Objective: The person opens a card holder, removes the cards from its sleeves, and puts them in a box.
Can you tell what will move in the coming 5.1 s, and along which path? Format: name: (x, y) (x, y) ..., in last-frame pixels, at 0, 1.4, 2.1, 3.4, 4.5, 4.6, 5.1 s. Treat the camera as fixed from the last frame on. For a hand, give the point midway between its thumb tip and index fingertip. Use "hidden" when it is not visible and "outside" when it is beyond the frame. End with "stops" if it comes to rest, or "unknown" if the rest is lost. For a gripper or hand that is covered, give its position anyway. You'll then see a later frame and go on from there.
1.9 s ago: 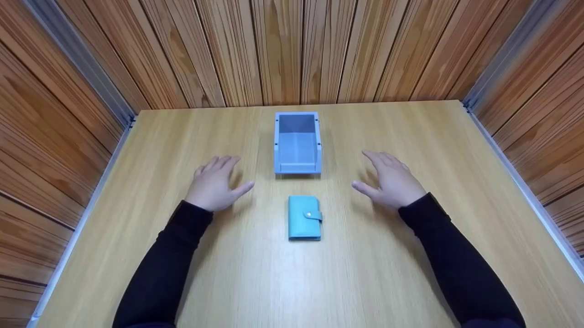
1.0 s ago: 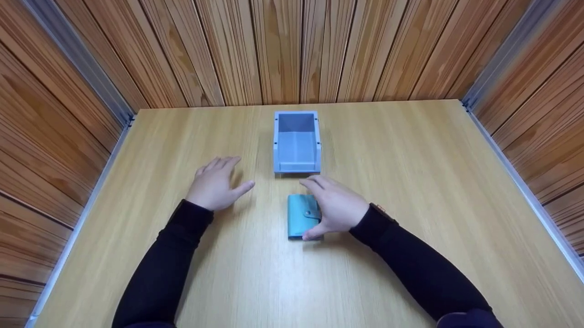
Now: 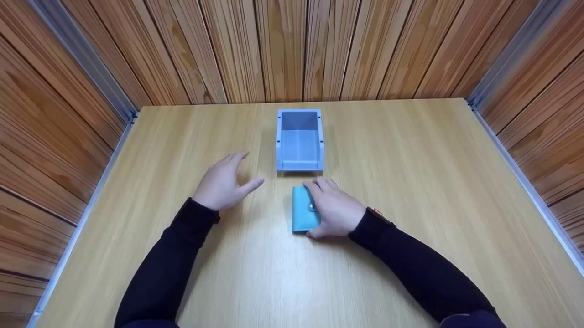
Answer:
turquoise card holder: (307, 209) (297, 196) (298, 197) (294, 189) (301, 196) (302, 197) (306, 202)
left hand: (259, 167) (299, 184) (301, 184) (292, 176) (302, 184) (306, 188) (314, 206)
right hand: (310, 209) (305, 194) (305, 198) (325, 185) (318, 190) stops

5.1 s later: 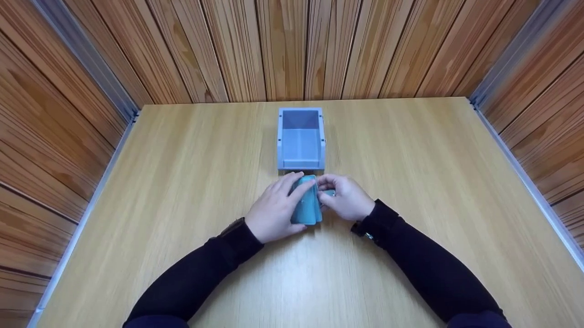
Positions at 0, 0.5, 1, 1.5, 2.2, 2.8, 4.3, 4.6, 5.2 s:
turquoise card holder: (307, 200) (308, 204) (305, 205) (299, 205) stops
left hand: (315, 205) (311, 206) (293, 201) (278, 201) (273, 205) (274, 205) (275, 200) (275, 193) (274, 189)
right hand: (319, 191) (326, 193) (332, 193) (334, 195) (321, 193) (314, 204) (301, 200) (301, 203) (299, 210)

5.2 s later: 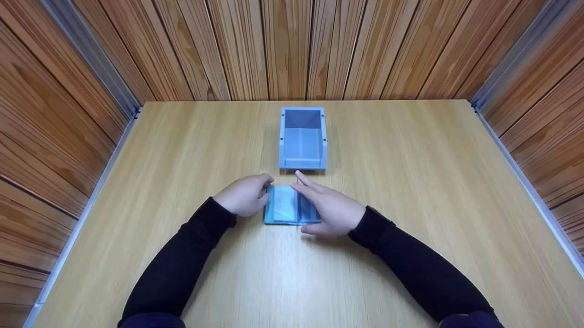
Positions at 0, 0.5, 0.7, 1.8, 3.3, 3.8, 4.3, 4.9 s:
blue card with black stripe: hidden (286, 203) (286, 203) (290, 204) (290, 204) (298, 204) (314, 190) (318, 175)
left hand: (276, 187) (277, 189) (281, 195) (282, 204) stops
right hand: (300, 209) (302, 221) (302, 223) (309, 190) (298, 194) (305, 194) (324, 183) (329, 169)

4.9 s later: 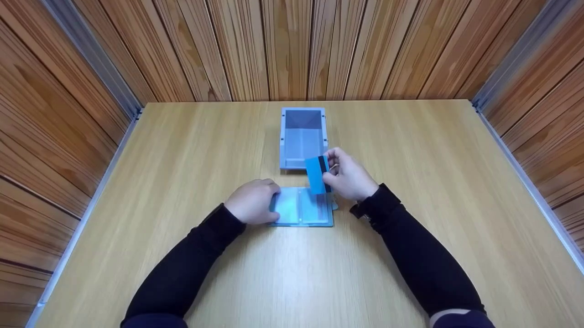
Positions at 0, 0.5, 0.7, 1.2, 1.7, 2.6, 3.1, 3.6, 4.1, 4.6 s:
blue card with black stripe: (318, 175) (319, 143) (314, 133) (301, 136) (296, 143) (291, 149) stops
right hand: (329, 169) (331, 137) (326, 127) (309, 127) (307, 130) (299, 148) (299, 148) (304, 126) (314, 172) (315, 196)

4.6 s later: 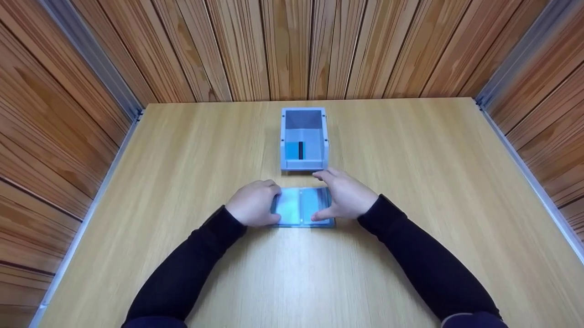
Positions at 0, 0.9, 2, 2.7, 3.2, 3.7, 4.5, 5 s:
right hand: (316, 197) (318, 207) (310, 199) (306, 199) (295, 209) (294, 231) (297, 207) (308, 193)

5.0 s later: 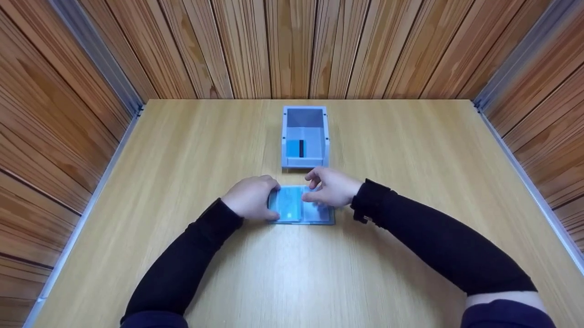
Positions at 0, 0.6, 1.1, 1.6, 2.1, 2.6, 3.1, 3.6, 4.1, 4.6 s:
blue card with chip: (291, 204) (290, 204) (289, 202) (291, 202) (291, 203) (301, 201) (328, 173) (327, 138) (307, 133) (301, 143)
right hand: (308, 190) (302, 197) (300, 196) (302, 195) (301, 196) (312, 194) (340, 164) (339, 131) (316, 124) (309, 134)

